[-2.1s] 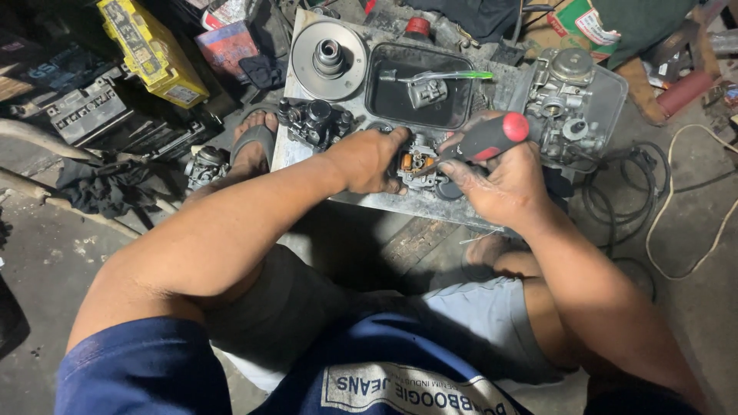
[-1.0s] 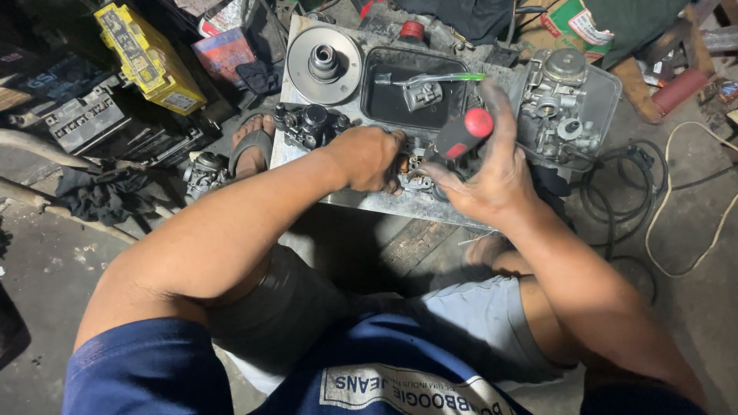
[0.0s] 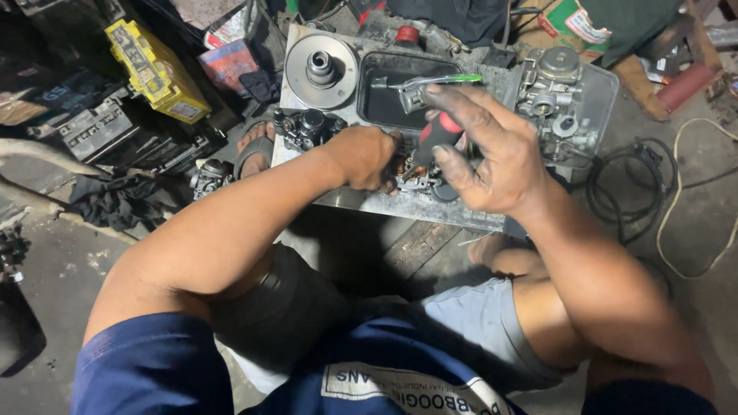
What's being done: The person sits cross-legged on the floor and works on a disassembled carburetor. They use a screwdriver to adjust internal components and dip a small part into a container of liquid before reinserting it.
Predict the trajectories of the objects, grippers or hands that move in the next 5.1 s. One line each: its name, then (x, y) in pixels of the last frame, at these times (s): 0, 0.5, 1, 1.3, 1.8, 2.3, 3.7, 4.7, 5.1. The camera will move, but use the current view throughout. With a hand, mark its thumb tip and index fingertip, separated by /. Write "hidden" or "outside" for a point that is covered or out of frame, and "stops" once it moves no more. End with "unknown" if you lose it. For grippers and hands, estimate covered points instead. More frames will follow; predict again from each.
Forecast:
red and black screwdriver: (436, 138) (435, 145) (438, 150) (436, 151) (438, 153) (442, 150) stops
right hand: (438, 152)/(429, 93) (415, 156)/(427, 100) (433, 162)/(433, 112) (428, 173)/(432, 108) (425, 167)/(430, 112) (436, 158)/(434, 114) (454, 165)/(447, 108) (433, 171)/(440, 115) (426, 164)/(436, 117)

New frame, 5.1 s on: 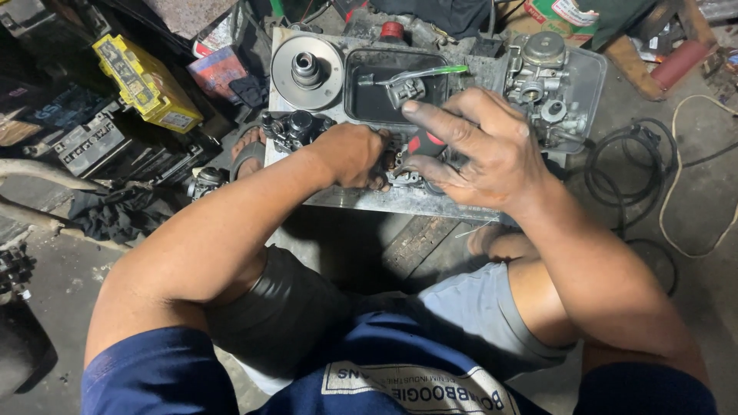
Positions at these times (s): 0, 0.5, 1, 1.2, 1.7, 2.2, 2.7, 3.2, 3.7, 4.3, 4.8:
right hand: (407, 155)/(410, 107) (415, 156)/(406, 114) (429, 162)/(414, 107) (408, 163)/(410, 113) (426, 162)/(414, 104) (432, 167)/(414, 109) (408, 161)/(416, 111) (415, 162)/(412, 107) (428, 163)/(412, 112) (434, 170)/(414, 110) (404, 167)/(416, 111)

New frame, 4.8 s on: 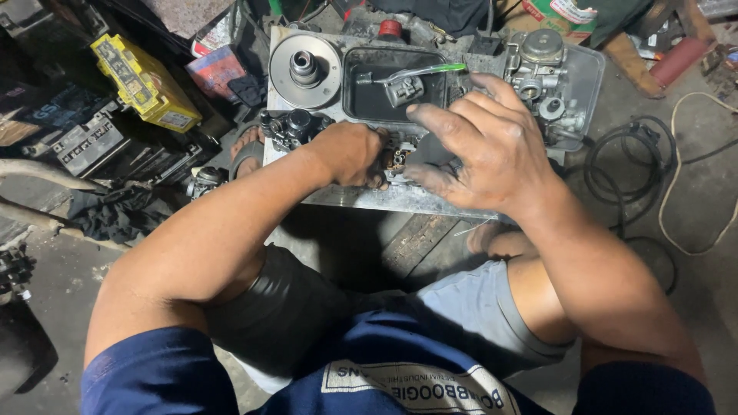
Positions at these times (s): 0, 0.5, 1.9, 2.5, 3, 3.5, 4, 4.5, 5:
left hand: (362, 174)/(358, 156) (361, 174)/(363, 149) (365, 177)/(363, 153) (360, 175)/(363, 153) (368, 178)/(366, 148) (366, 179)/(362, 155) (364, 176)/(361, 154) (363, 175)/(363, 153) (383, 187)/(359, 158)
right hand: (403, 164)/(414, 108) (405, 164)/(410, 112) (414, 165)/(411, 111) (430, 165)/(414, 113) (428, 160)/(413, 110) (421, 157)/(411, 108) (423, 171)/(409, 109) (410, 173)/(409, 110) (423, 173)/(410, 104)

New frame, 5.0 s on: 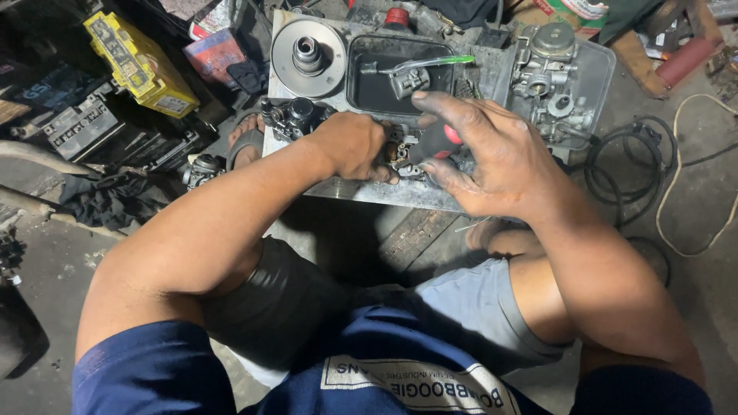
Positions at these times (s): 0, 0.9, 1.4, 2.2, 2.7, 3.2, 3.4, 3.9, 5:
red and black screwdriver: (434, 142) (429, 146) (426, 146) (426, 148) (428, 144) (432, 146) (439, 138) (442, 137) (501, 100)
left hand: (385, 180)/(361, 150) (387, 181)/(361, 151) (392, 182)/(360, 154) (394, 183)/(367, 152) (391, 175)/(365, 161) (386, 181)/(365, 158) (371, 185)/(363, 161) (356, 164)/(354, 158) (341, 156)/(346, 145)
right hand: (431, 169)/(423, 98) (430, 176)/(417, 113) (425, 173)/(424, 117) (424, 175)/(429, 122) (425, 168)/(432, 118) (421, 174)/(440, 105) (429, 168)/(449, 106) (423, 164)/(427, 136) (479, 131)/(481, 104)

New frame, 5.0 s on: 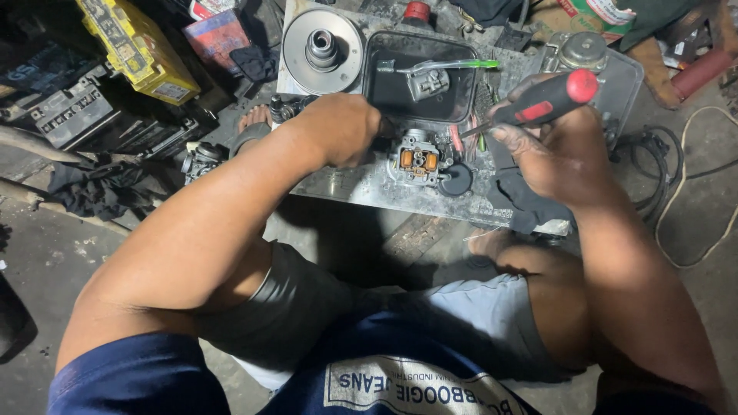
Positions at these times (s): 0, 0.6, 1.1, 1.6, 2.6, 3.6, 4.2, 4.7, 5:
red and black screwdriver: (533, 107) (544, 109) (540, 109) (506, 118) (478, 142) (470, 161) stops
left hand: (351, 150)/(357, 138) (350, 152)/(355, 138) (357, 125)/(359, 106) (375, 128)/(370, 110) (371, 130)/(379, 116) (396, 96)/(389, 97) (392, 80)/(383, 87) (407, 111)/(389, 90) (397, 87)/(389, 90)
right hand: (504, 137)/(509, 108) (519, 140)/(522, 120) (514, 143)/(537, 126) (496, 151)/(510, 119) (468, 166)/(498, 142) (480, 137)/(499, 114) (452, 106)/(459, 91) (440, 105)/(448, 88) (442, 111)/(435, 88)

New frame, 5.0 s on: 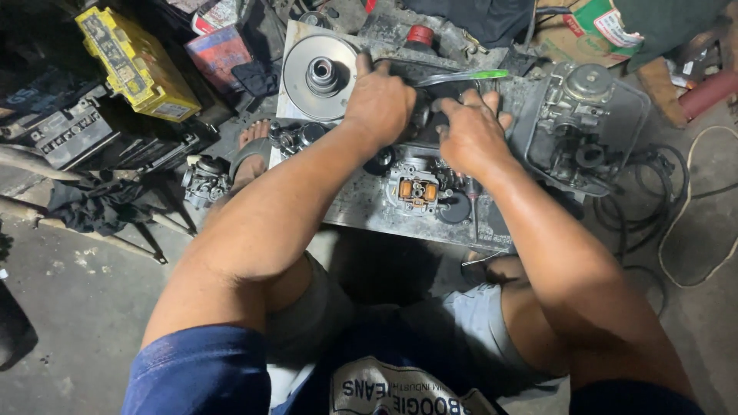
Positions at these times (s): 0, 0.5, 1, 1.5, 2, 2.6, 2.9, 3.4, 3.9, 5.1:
small gray metal float bowl: (422, 114) (421, 108) (419, 94) (410, 87) (408, 87) (410, 95) (412, 100) (410, 109) (414, 114) (442, 108)
left hand: (401, 106)/(393, 108) (411, 129)/(390, 98) (418, 117)/(388, 85) (409, 110)/(389, 76) (409, 107)/(386, 84) (410, 114)/(387, 88) (406, 120)/(386, 95) (401, 127)/(387, 100) (404, 130)/(398, 93) (428, 126)/(434, 94)
right hand: (447, 132)/(440, 107) (452, 134)/(432, 103) (453, 128)/(443, 101) (428, 143)/(428, 129) (420, 147)/(423, 137) (434, 142)/(435, 136) (436, 139)/(444, 134) (436, 136)/(441, 135) (448, 154)/(435, 146) (459, 118)/(460, 101)

